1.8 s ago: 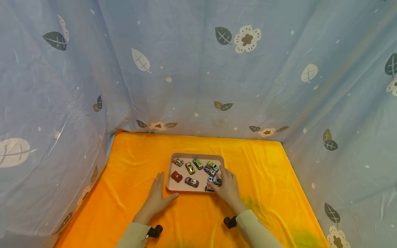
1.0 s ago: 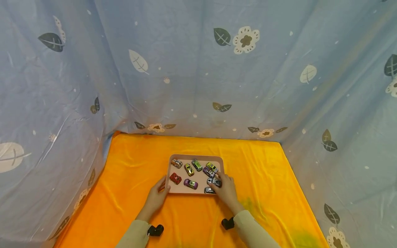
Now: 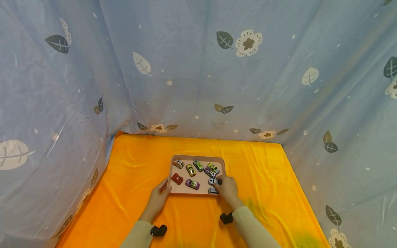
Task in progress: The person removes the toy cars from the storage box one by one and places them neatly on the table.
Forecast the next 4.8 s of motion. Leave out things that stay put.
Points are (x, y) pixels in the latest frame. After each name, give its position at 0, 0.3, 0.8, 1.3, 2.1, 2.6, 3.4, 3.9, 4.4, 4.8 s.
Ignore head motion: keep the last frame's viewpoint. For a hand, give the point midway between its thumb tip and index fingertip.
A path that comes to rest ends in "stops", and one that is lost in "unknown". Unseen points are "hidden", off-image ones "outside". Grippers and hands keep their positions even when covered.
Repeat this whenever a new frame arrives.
white and blue toy car: (215, 182) (215, 181) (216, 179) (220, 175) (237, 168) stops
right hand: (216, 183) (216, 183) (216, 181) (220, 177) (239, 169) stops

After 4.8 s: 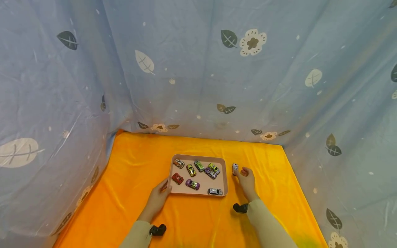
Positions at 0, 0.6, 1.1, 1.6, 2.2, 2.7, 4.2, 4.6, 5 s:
silver toy car: (215, 192) (215, 192) (215, 192) (215, 192) (214, 192) (214, 187) (240, 172) (244, 168) (244, 169)
right hand: (240, 170) (222, 175) (216, 182) (215, 186) (215, 190) (214, 190) (240, 173) (246, 169) (245, 170)

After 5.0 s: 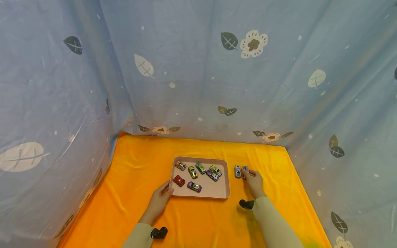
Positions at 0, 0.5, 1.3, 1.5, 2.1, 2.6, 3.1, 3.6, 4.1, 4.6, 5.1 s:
purple and white toy car: (212, 176) (212, 176) (212, 176) (212, 176) (212, 176) (212, 176) (213, 175) (213, 175) (212, 177) (222, 172) (241, 173)
right hand: (248, 172) (247, 171) (249, 171) (246, 170) (221, 172) (213, 174) (213, 175) (212, 177) (212, 178) (222, 174) (242, 174)

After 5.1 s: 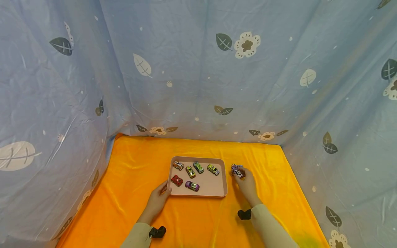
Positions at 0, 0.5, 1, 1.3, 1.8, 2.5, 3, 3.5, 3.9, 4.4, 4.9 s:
purple and white toy car: (238, 171) (245, 173) stops
right hand: (238, 172) (246, 175) (247, 174) (248, 173) (251, 172) (251, 172) (250, 172) (249, 172) (248, 169) (238, 166) (227, 165)

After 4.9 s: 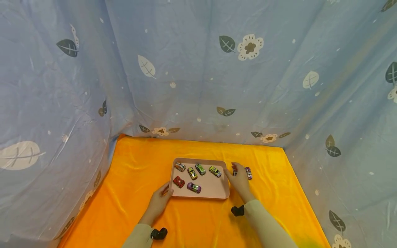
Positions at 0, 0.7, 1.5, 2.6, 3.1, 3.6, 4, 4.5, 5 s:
lime green and silver toy car: (215, 172) (215, 172) (215, 171) (221, 167) (231, 169) (241, 171) (249, 171) (254, 170) (256, 171)
right hand: (229, 167) (217, 167) (213, 171) (220, 168) (231, 170) (242, 172) (250, 171) (256, 170) (259, 172)

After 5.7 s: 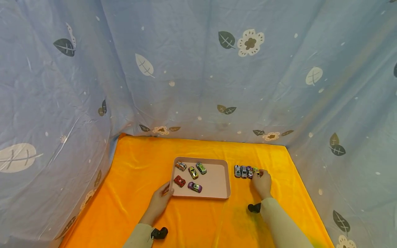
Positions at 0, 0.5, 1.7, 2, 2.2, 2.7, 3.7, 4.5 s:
right hand: (260, 172) (260, 173) (235, 168) (223, 172) (216, 174) (203, 179) (196, 186) (197, 191)

